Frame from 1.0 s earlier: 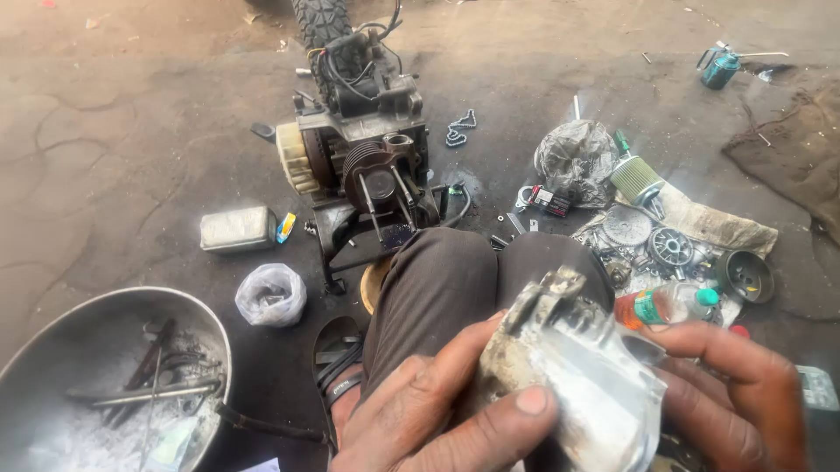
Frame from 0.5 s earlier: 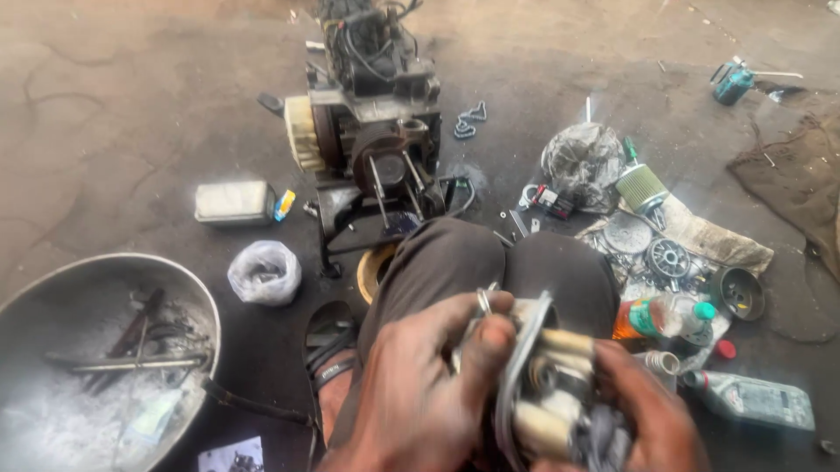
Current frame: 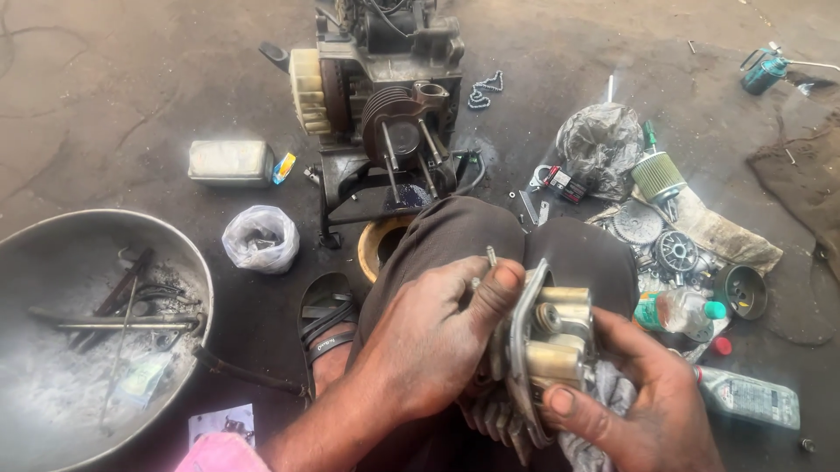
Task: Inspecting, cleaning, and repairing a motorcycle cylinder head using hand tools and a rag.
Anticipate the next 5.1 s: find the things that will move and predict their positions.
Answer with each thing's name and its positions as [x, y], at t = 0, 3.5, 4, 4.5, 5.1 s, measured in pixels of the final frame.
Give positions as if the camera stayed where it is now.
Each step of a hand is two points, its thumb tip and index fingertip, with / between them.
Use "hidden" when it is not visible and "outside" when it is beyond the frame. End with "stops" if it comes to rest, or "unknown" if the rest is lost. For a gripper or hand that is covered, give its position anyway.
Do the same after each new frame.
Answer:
metal cylinder head: [535, 351] [507, 310] stops
dark valve spring: hidden hidden [215, 450] [243, 439] hidden
left hand: [513, 263]/[499, 313] [218, 440]/[206, 444] [215, 444]/[209, 450] [224, 417]/[239, 429] [535, 454]/[539, 448]

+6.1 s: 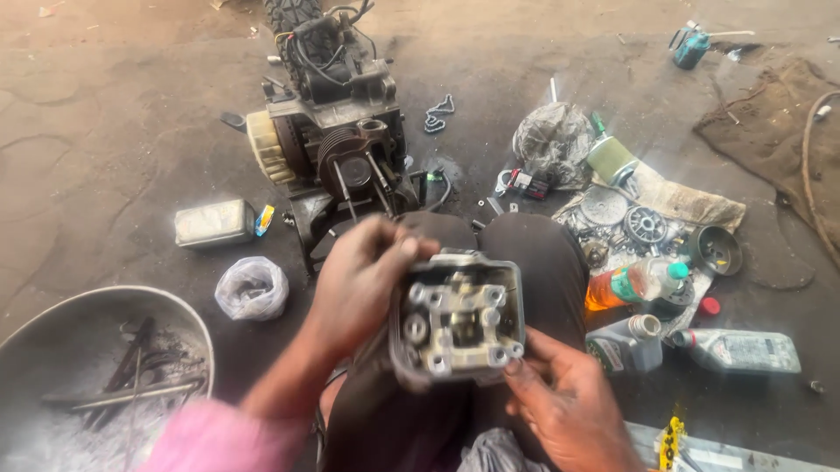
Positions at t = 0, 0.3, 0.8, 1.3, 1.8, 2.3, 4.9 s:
metal cylinder head: [457, 321] [485, 392] [475, 400] [476, 398] [476, 394] [470, 406] [470, 406]
dark valve spring: hidden [594, 374] [582, 366] [527, 395] [514, 395] stops
left hand: [412, 247]/[416, 257] [405, 410]/[409, 414] [401, 431]/[393, 438] [408, 422]/[397, 430] [415, 427]/[398, 416] [513, 468]/[504, 461] outside
right hand: [505, 365]/[503, 332] [549, 389]/[523, 344] [575, 391]/[547, 348] [536, 424]/[538, 386] [552, 424]/[556, 397] [571, 448]/[555, 452] unknown

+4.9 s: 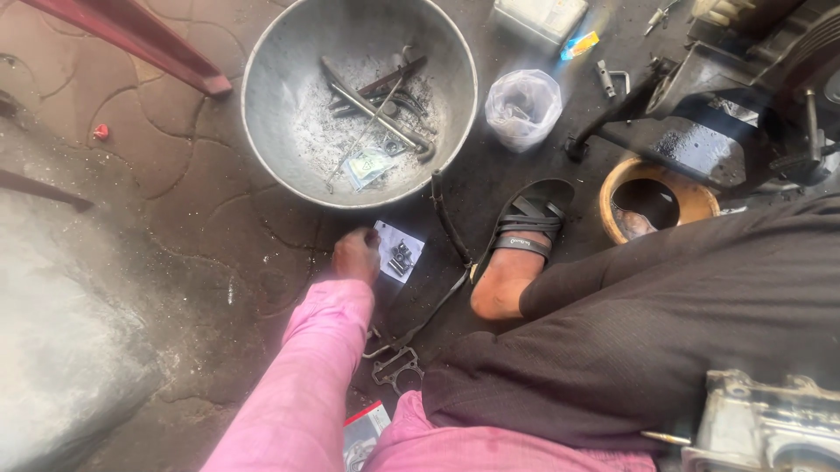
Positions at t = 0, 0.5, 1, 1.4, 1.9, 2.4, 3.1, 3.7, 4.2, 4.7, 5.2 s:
metal cylinder head: [774, 426] [774, 426] [774, 426] [774, 426] [774, 426] [773, 402] outside outside stops
left hand: [378, 237]/[374, 234] [387, 225]/[381, 222] [451, 221]/[445, 216] [464, 211]/[458, 204] [398, 212]/[390, 205] [647, 244]/[660, 234] [772, 325]/[782, 309] [733, 446]/[742, 430] outside/[777, 460] [698, 418]/[706, 411] [663, 346]/[679, 343]

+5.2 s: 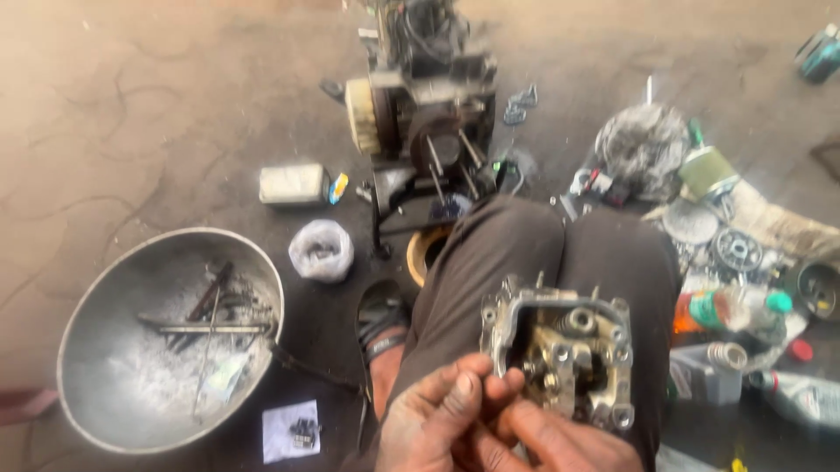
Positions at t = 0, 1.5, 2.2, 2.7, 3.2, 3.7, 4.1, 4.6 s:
metal cylinder head: [558, 354] [558, 354] [558, 354] [558, 354] [558, 354] [566, 373] [567, 367] [563, 366]
left hand: [464, 381]/[476, 368] [490, 381]/[498, 381] [503, 424]/[513, 414] [532, 439]/[531, 425] [567, 383]/[567, 366] [547, 344]/[564, 330] [551, 351]/[569, 325] [539, 341]/[548, 316]
right hand: [484, 442]/[497, 425] [538, 418]/[543, 396] [537, 431]/[531, 410] [545, 431]/[556, 419] [628, 386]/[618, 366] [605, 355]/[598, 339] [600, 355]/[596, 341] [596, 342]/[594, 331]

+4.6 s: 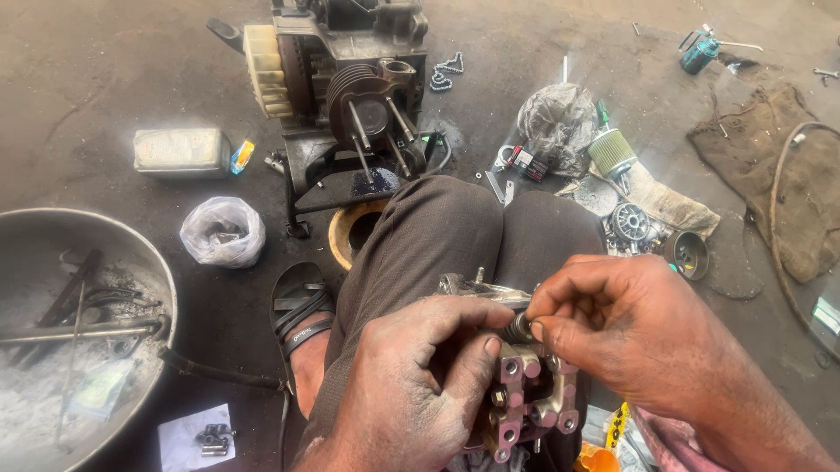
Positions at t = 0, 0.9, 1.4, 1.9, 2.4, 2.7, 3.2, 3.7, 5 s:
metal cylinder head: [518, 370] [493, 319] [493, 319] [518, 368] [519, 367] [519, 362] [492, 325] [492, 325] [504, 337]
tiny metal valve keeper: hidden hidden hidden hidden hidden [570, 308] [527, 393] hidden hidden
left hand: [492, 343]/[501, 315] [506, 413]/[498, 401] [510, 409]/[515, 386] [511, 344]/[521, 300] [513, 346]/[519, 301] [509, 342]/[506, 293] [526, 377]/[524, 352] [511, 438]/[512, 424] [529, 382]/[505, 285]
right hand: [543, 333]/[540, 321] [535, 431]/[538, 414] [533, 398]/[551, 385] [543, 336]/[546, 330] [574, 318]/[559, 301] [585, 310]/[571, 294] [547, 371]/[564, 292] outside/[520, 431] [534, 314]/[532, 296]

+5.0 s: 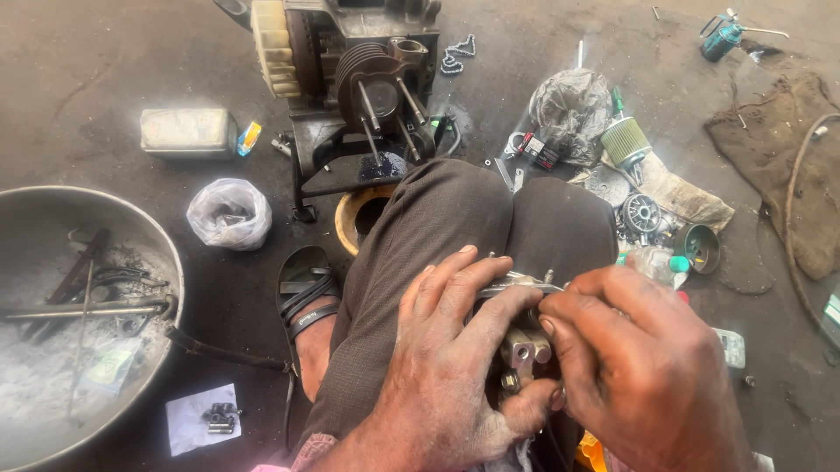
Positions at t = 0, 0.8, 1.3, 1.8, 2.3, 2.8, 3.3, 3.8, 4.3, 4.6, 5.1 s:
metal cylinder head: [522, 344] [522, 341] [529, 347] [527, 378] [492, 412] [479, 428] [479, 430] [480, 435] [483, 445] [482, 444] [492, 449]
dark valve spring: [555, 340] [555, 340] [555, 340] [555, 340] [555, 340] [476, 457] [475, 450] [480, 451] [480, 468] [483, 459] [491, 460]
left hand: [547, 391]/[525, 288] [549, 392]/[524, 288] [556, 415]/[510, 267] [534, 346]/[510, 277] [485, 464]/[466, 342] outside/[463, 370] outside/[469, 368] outside/[470, 367] outside/[463, 376] outside/[464, 376] outside/[469, 387]
right hand: [555, 320]/[554, 302] [560, 331]/[559, 311] [561, 336]/[571, 305] [569, 378]/[596, 292] [506, 453]/[512, 343] [486, 470]/[494, 366] outside/[488, 363] outside/[491, 371] outside/[491, 377] outside/[491, 379] outside/[504, 390]

